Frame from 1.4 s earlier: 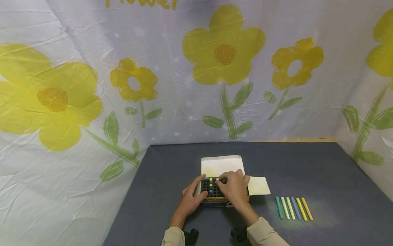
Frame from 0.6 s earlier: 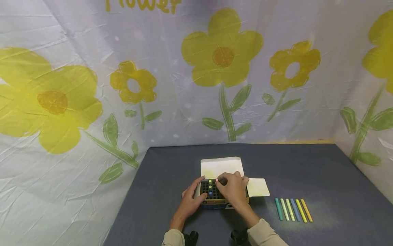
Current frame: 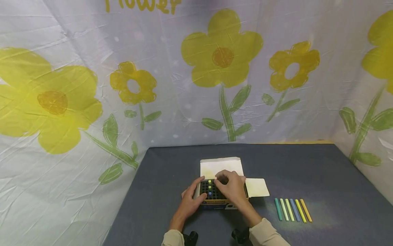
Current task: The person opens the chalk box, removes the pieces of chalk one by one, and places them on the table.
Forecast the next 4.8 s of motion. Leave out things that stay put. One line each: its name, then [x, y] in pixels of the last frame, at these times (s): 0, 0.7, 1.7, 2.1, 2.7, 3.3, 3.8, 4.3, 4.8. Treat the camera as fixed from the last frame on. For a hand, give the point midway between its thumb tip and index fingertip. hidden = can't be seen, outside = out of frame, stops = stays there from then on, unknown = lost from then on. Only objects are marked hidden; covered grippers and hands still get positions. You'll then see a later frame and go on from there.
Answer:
pink chalk stick: [216, 179] [221, 177] [254, 182] [275, 185] [307, 199] [312, 207] stops
right hand: [211, 179] [218, 170] [252, 172] [272, 176] [301, 188] [303, 196] [300, 198] [300, 196] [288, 182]

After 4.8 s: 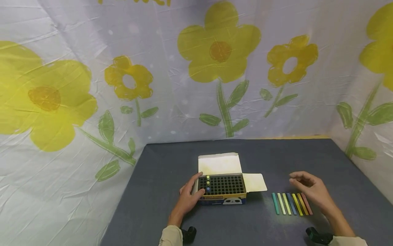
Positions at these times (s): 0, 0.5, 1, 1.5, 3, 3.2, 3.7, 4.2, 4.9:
blue chalk stick: [208, 189] [208, 189] [208, 189] [208, 189] [208, 189] [208, 189] [208, 188] [209, 184] [227, 180]
right hand: [285, 178] [257, 173] [233, 174] [214, 182] [204, 190] [203, 189] [203, 187] [205, 179] [224, 171]

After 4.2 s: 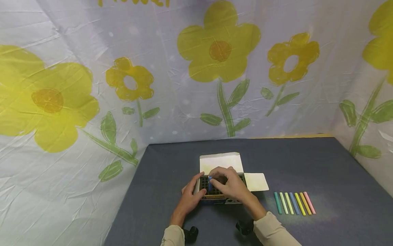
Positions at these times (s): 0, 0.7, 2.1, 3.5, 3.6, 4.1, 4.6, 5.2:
blue chalk stick: [210, 184] [228, 180] [298, 190] [314, 203] stops
right hand: [206, 179] [226, 171] [293, 179] [304, 193] [304, 192] [301, 184] [281, 174] [252, 172]

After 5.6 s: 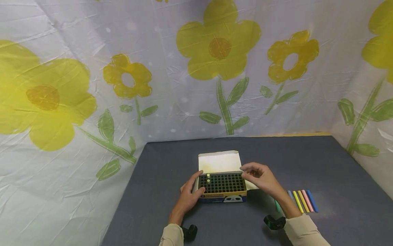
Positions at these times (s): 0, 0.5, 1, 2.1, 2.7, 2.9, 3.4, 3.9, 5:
light green chalk stick: [208, 180] [208, 180] [208, 180] [208, 181] [208, 180] [208, 179] [208, 177] [216, 174] [252, 174]
right hand: [239, 172] [225, 176] [213, 178] [205, 181] [204, 180] [204, 179] [204, 176] [213, 168] [249, 165]

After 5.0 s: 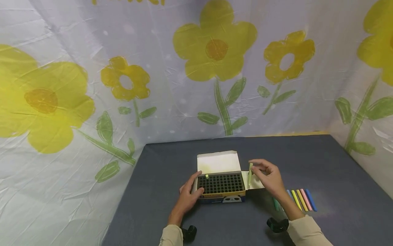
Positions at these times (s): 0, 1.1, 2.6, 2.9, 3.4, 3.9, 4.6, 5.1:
light green chalk stick: [250, 174] [303, 185] [317, 199] stops
right hand: [247, 164] [297, 176] [306, 188] [306, 188] [302, 179] [279, 172] [242, 171] [221, 174]

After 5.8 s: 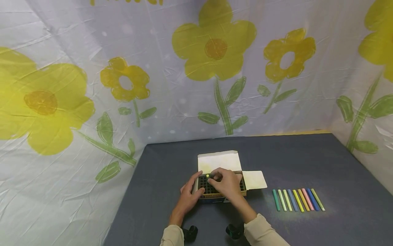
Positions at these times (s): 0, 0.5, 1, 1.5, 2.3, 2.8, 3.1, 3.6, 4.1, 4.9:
pale yellow-green chalk stick: [208, 176] [208, 176] [207, 176] [207, 174] [208, 174] [216, 173] [229, 172] [254, 175] [278, 180] [323, 192]
right hand: [206, 177] [203, 176] [204, 176] [203, 173] [204, 169] [215, 165] [228, 163] [251, 166] [274, 170] [314, 182]

